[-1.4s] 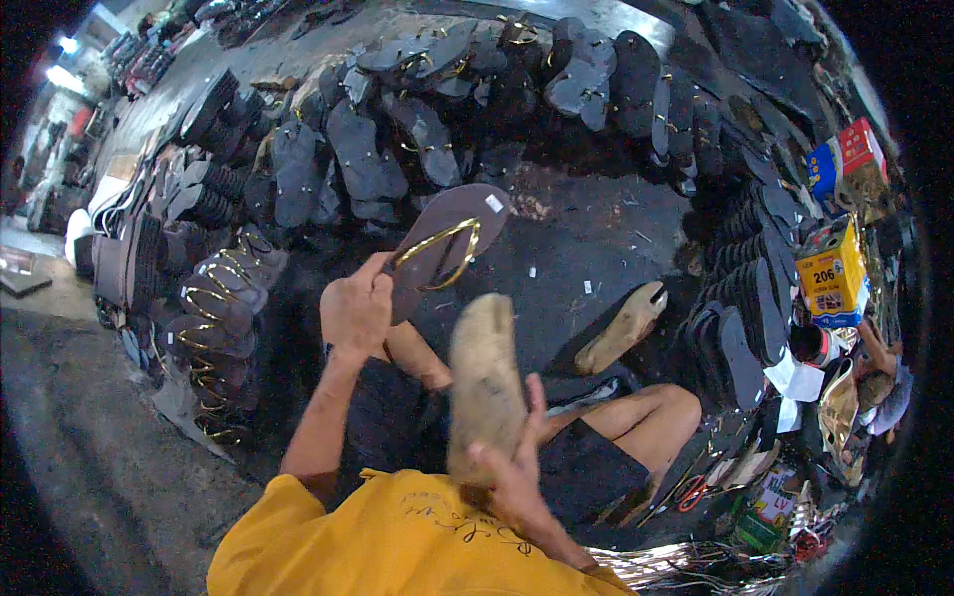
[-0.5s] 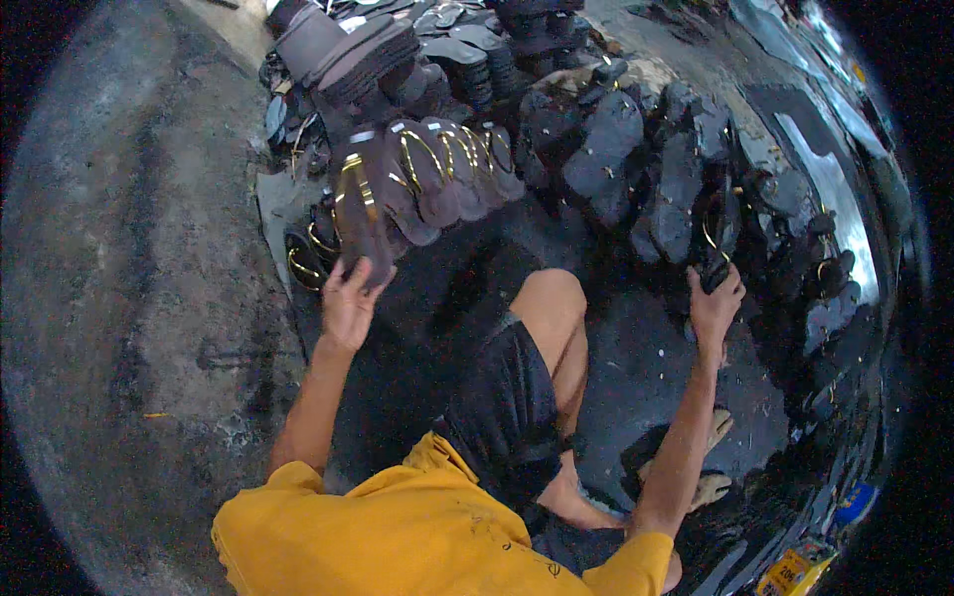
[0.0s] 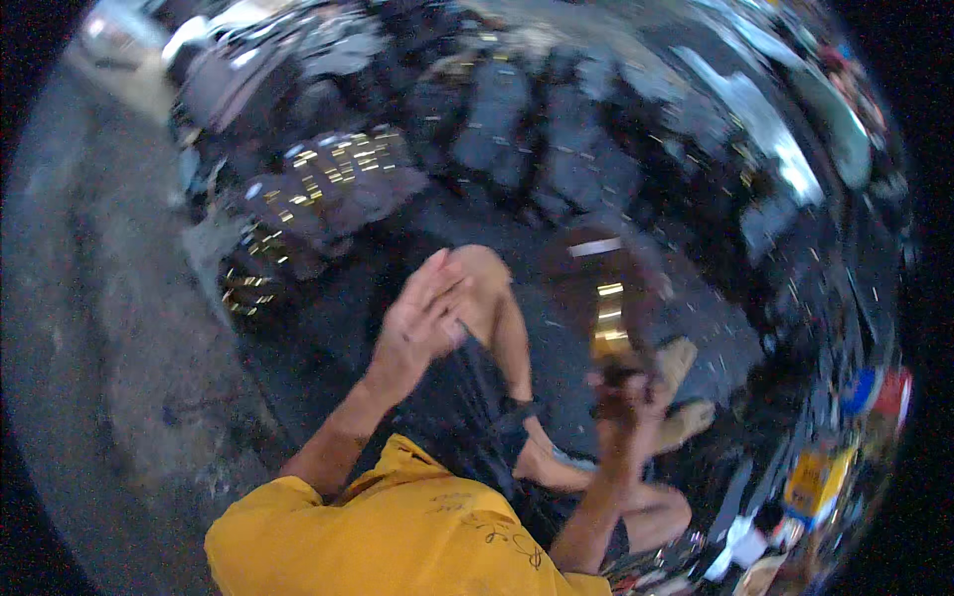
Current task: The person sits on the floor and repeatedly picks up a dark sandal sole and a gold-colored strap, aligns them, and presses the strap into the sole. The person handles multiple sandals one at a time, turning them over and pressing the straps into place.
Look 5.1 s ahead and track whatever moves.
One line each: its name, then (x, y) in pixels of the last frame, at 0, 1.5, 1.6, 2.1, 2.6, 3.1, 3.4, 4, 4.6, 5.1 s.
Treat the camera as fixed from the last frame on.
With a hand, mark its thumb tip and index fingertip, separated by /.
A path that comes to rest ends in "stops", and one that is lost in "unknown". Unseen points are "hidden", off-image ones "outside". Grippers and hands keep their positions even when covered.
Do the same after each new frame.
wooden shoe last: (669, 367) (639, 402) (633, 404) (602, 371) (563, 390) (587, 430) (595, 406) (624, 460) (643, 387) (616, 391)
brown sandal with gold strap: (607, 298) (584, 318) (576, 309) (611, 349) (602, 380) (633, 430) (636, 397) (628, 429) (663, 365) (610, 290)
left hand: (429, 317)/(430, 263) (585, 264)/(606, 221) (578, 255)/(594, 206) (629, 295)/(637, 269) (566, 369)/(568, 385) (579, 467)/(599, 398) (620, 429)/(596, 377) (595, 445)/(580, 451) (601, 380)/(602, 376) (560, 273)/(565, 258)
right hand: (636, 377)/(644, 359) (613, 443)/(646, 418) (603, 463)/(644, 430) (574, 436)/(613, 401) (592, 418)/(577, 406) (563, 461)/(538, 446) (598, 444)/(598, 419) (618, 513)/(601, 457) (588, 431)/(667, 397) (596, 414)/(641, 399)

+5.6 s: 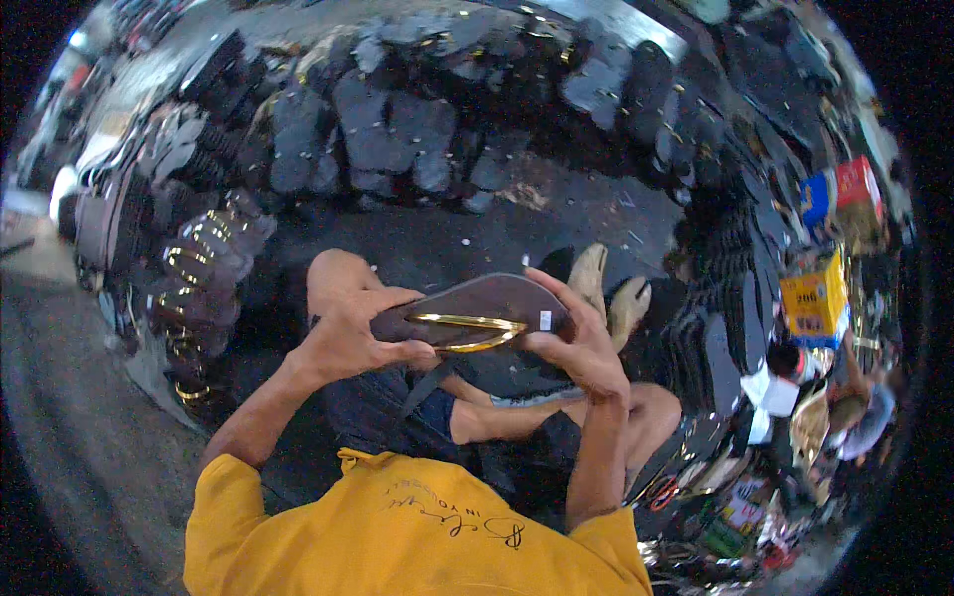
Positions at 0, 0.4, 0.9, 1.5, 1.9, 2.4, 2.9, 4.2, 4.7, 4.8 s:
wooden shoe last: (587, 279) (587, 279) (587, 279) (587, 279) (587, 279) (587, 279) (493, 337) (452, 355) (509, 348) (497, 336)
brown sandal with gold strap: (471, 317) (291, 301) (190, 376) stops
brown sandal with gold strap: hidden hidden (527, 189) (496, 355) (503, 379) (487, 320) (412, 241) (481, 332) (538, 326) (525, 306)
left hand: (426, 356)/(422, 298) (285, 361)/(269, 338) (233, 382)/(250, 380) (482, 391)/(508, 360) (485, 414)/(505, 369) (463, 327)/(485, 293) (393, 194)/(394, 150) (420, 332)/(460, 341) (516, 391)/(495, 323) (509, 347)/(487, 306)
right hand: (513, 329)/(522, 280) (428, 257)/(425, 206) (619, 201)/(630, 183) (517, 372)/(543, 319) (501, 406)/(522, 357) (519, 328)/(543, 288) (508, 419)/(533, 355) (503, 372)/(476, 385) (515, 370)/(491, 361) (514, 375)/(519, 354)

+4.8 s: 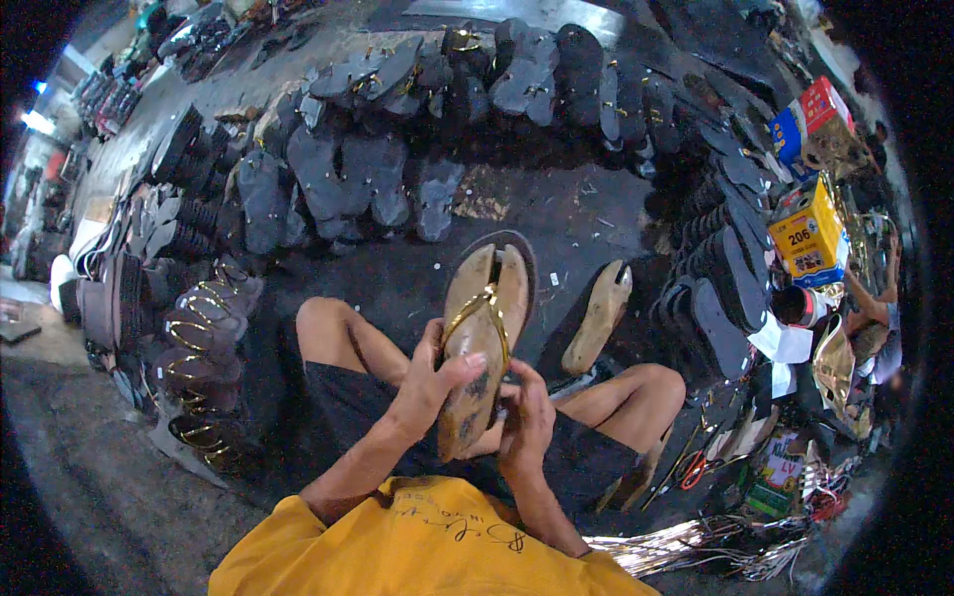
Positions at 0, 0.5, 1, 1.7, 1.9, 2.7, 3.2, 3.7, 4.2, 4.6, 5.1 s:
wooden shoe last: (480, 350) (528, 375) (512, 302) (549, 287) stops
wooden shoe last: (598, 316) (598, 316) (598, 316) (598, 316) (598, 316) (598, 316) (598, 316) (598, 316) (598, 316) (542, 351) (453, 338)
brown sandal with gold strap: (495, 316) (496, 357) (495, 272) (444, 342) (424, 358) (193, 419) (198, 413) (205, 405) stops
brown sandal with gold strap: (435, 200) (435, 200) (435, 200) (435, 200) (435, 200) (509, 199) (450, 357) (519, 377) (473, 326) (397, 266) (403, 279)
left hand: (484, 359)/(464, 323) (461, 378)/(461, 393) (464, 335)/(472, 330) (439, 375)/(423, 323) (431, 396)/(426, 357) (227, 432)/(234, 422) (445, 372)/(459, 333) (489, 391)/(499, 365) (470, 315)/(488, 267) (350, 229)/(342, 207) (387, 246)/(394, 221)
right hand: (503, 385)/(509, 363) (543, 440)/(505, 375) (466, 382)/(552, 304) (502, 318)/(538, 259) (487, 345)/(498, 312) (550, 214)/(557, 205) (506, 356)/(520, 306) (506, 405)/(531, 353) (601, 322)/(648, 306) (581, 389)/(586, 362) (486, 401)/(503, 362)

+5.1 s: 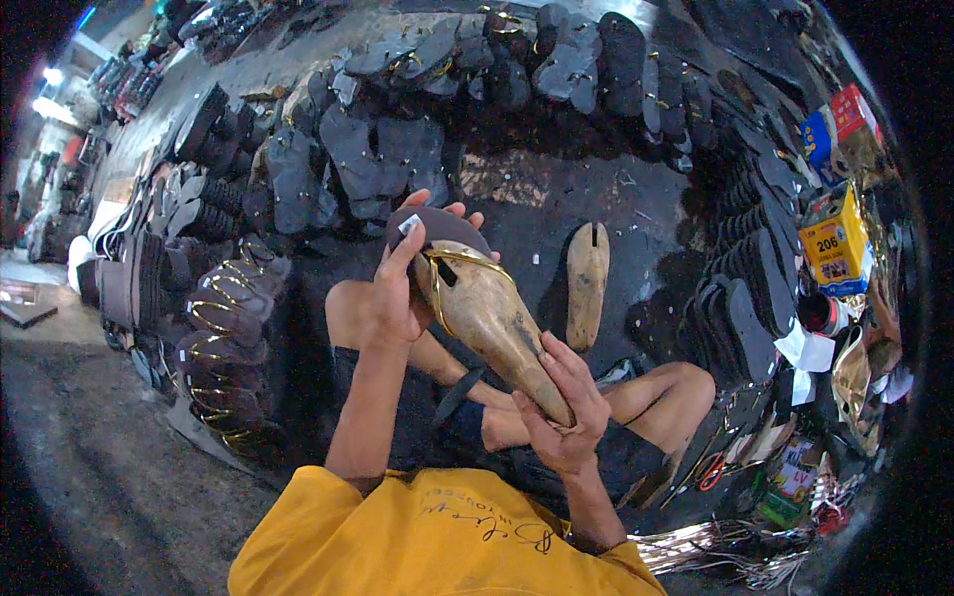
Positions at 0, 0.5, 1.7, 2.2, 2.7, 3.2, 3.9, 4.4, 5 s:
wooden shoe last: (495, 328) (490, 318) (506, 346) (562, 349) (578, 339) (533, 327) (633, 285) stops
brown sandal with gold strap: (452, 265) (463, 285) (532, 310) (534, 309) (561, 298) (528, 283) (506, 304) (457, 337) (220, 398)
left hand: (429, 230)/(435, 204) (443, 266)/(459, 255) (494, 342)/(505, 321) (498, 357)/(502, 362) (513, 337)/(518, 339) (498, 330)/(512, 318) (471, 331)/(532, 336) (430, 387)/(423, 357) (235, 410)/(240, 407)
right hand: (523, 393)/(544, 354) (509, 377)/(531, 339) (543, 371)/(549, 354) (562, 450)/(527, 369) (547, 432)/(576, 353) (506, 420)/(572, 323) (596, 296)/(637, 231) (499, 309)/(457, 269) (423, 183)/(400, 159)

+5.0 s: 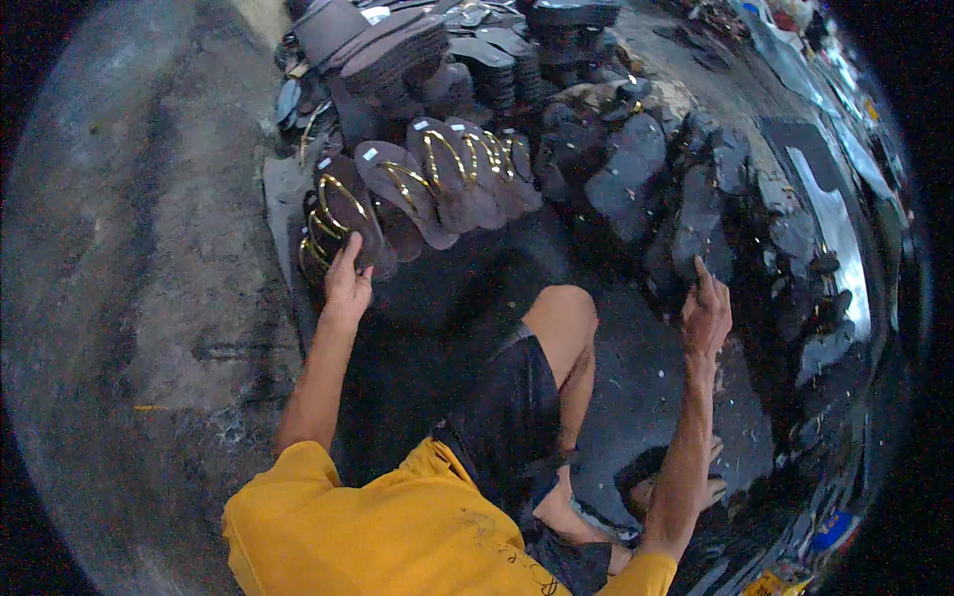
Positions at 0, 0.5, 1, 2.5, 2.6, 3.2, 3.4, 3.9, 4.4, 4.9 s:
wooden shoe last: (711, 490) (711, 490) (711, 490) (711, 490) (711, 490) (642, 502) (657, 483) (637, 437) (616, 476) (627, 484)
brown sandal with gold strap: (347, 212) (388, 308) stops
brown sandal with gold strap: (696, 221) (617, 370) (627, 502) (611, 467) (617, 437) (643, 328) (652, 381) (633, 406) (619, 467) (644, 459)
left hand: (352, 238)/(355, 238) (617, 378)/(631, 328) (640, 566)/(683, 533) (632, 500)/(661, 487) (649, 479)/(680, 459) (707, 336)/(719, 293) (713, 389)/(728, 354) (630, 423)/(626, 428) (625, 434)/(638, 469) (636, 528)/(652, 465)
right hand: (693, 293)/(703, 261) (620, 448)/(634, 443) (643, 550)/(679, 537) (653, 525)/(672, 519) (672, 521)/(690, 520) (626, 544)/(637, 523) (616, 533)/(653, 521) (586, 494)/(630, 480) (614, 527)/(592, 511) (597, 503)/(585, 483)

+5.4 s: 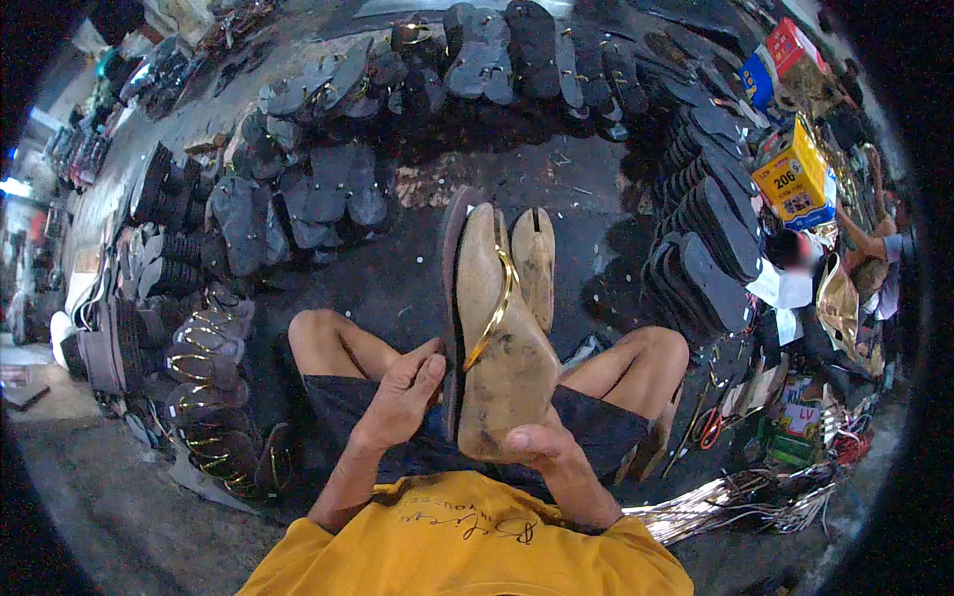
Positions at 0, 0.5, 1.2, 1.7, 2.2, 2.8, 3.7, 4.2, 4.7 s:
wooden shoe last: (501, 343) (485, 318) (592, 251) stops
brown sandal with gold strap: (274, 457) (274, 457) (274, 457) (274, 457) (274, 457) (241, 426) hidden hidden hidden
brown sandal with gold strap: (462, 310) (463, 286) (463, 294) (481, 341) (198, 429) (248, 501) (211, 474) (228, 492) (228, 492)
brown sandal with gold strap: hidden hidden hidden hidden hidden hidden (340, 178) (422, 287) (477, 350)
brown sandal with gold strap: hidden hidden hidden hidden hidden hidden hidden (261, 267) (291, 268)
left hand: (440, 361)/(448, 358) (465, 324)/(501, 324) (418, 316)/(497, 318) (450, 398)/(439, 366) (233, 474)/(228, 475) (273, 489)/(266, 492) (193, 440)/(175, 446) (345, 311)/(323, 288) (464, 359)/(463, 331)
right hand: (511, 435)/(503, 354) (471, 448)/(520, 316) (562, 280)/(595, 221) (489, 329)/(466, 245) (289, 384)/(262, 352) (303, 400)/(303, 391) (385, 223)/(378, 202) (471, 327)/(484, 307) (519, 346)/(534, 296)

